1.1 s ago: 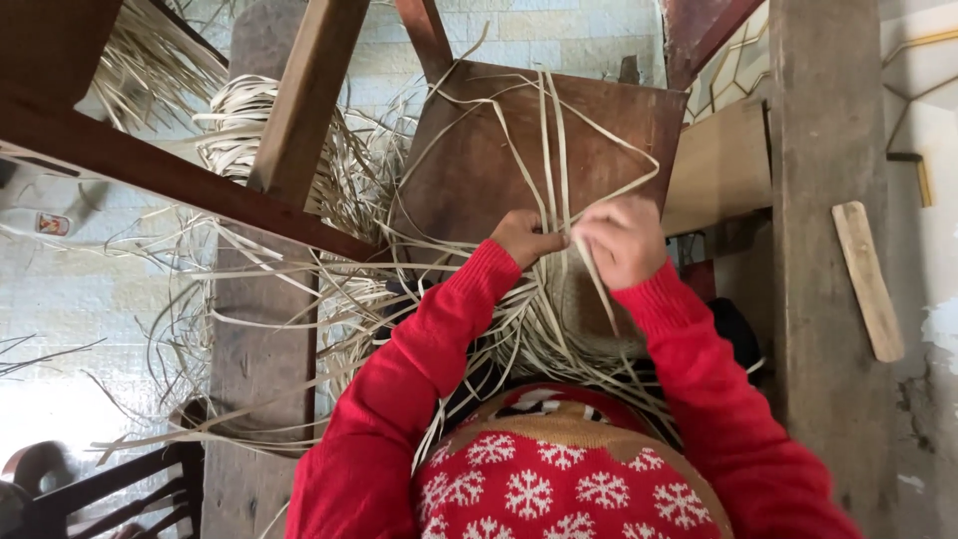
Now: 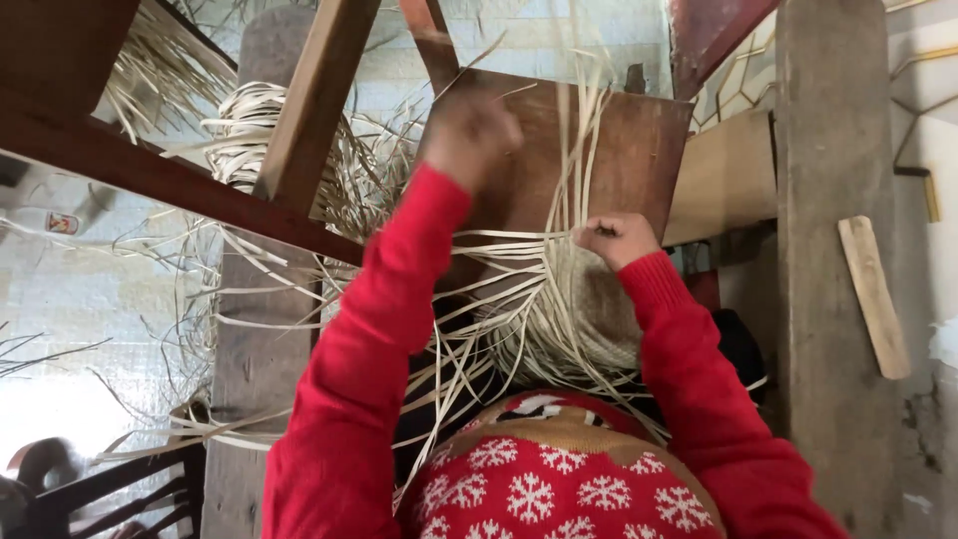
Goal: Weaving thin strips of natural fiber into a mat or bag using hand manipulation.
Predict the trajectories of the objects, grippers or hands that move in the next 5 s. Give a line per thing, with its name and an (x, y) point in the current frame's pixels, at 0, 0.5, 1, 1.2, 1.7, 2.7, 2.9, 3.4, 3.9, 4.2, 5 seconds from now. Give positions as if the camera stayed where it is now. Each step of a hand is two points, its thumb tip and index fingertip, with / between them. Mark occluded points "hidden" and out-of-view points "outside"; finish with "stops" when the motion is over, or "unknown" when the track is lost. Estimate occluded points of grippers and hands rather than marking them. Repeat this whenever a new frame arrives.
partly woven fiber mat with loose strips: (576, 296) (577, 296) (577, 301) (575, 301) (573, 303) (574, 303) (577, 302) (564, 310) (565, 320) (565, 329) (587, 347)
left hand: (514, 129)/(500, 125) (536, 250)/(542, 237) (528, 241)/(538, 236) (537, 246)/(543, 238) (532, 250)/(534, 249) (550, 256)/(549, 244) (546, 251)/(547, 238) (545, 257)/(542, 242) (542, 254)/(550, 239) (540, 256)/(545, 245) (559, 275)/(559, 270)
right hand: (575, 235)/(592, 244) (565, 241)/(578, 245) (569, 248)/(581, 252) (569, 247)/(584, 252) (550, 262)/(560, 254) (552, 249)/(566, 225) (563, 225)/(580, 214) (542, 229)/(546, 225) (554, 282)/(556, 278) (560, 284)/(562, 286) (577, 262)/(573, 254)

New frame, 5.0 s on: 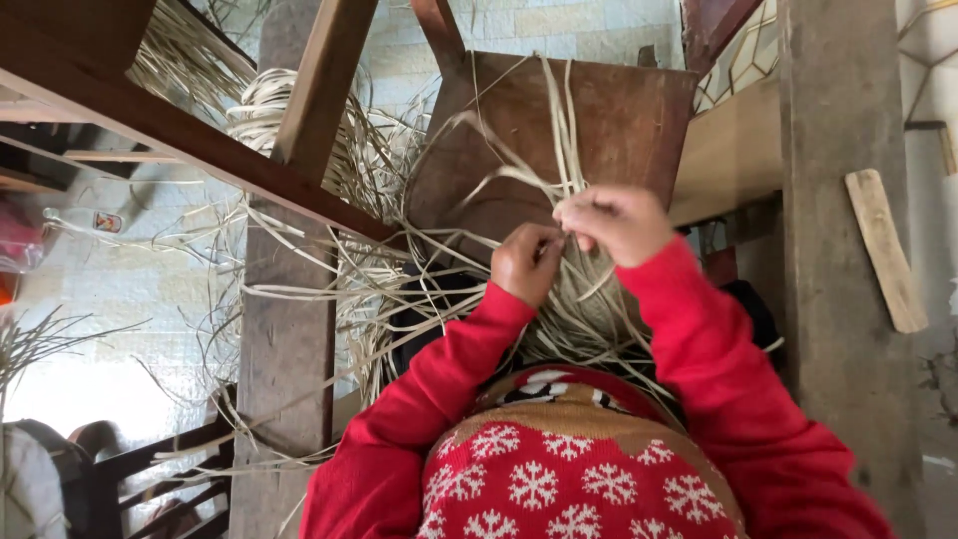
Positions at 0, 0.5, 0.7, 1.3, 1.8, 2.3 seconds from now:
partly woven fiber mat with loose strips: (584, 304) (580, 288) (581, 292) (574, 293) (587, 286) (585, 281)
left hand: (558, 240)/(558, 235) (560, 224)/(555, 211) (556, 221)/(555, 210) (557, 219)/(550, 218) (566, 230)/(557, 229) (569, 219)/(568, 210)
right hand: (568, 216)/(566, 210) (556, 206)/(569, 201) (565, 249)/(572, 238) (564, 247)/(581, 246) (583, 198)/(588, 209) (561, 176)/(567, 186)

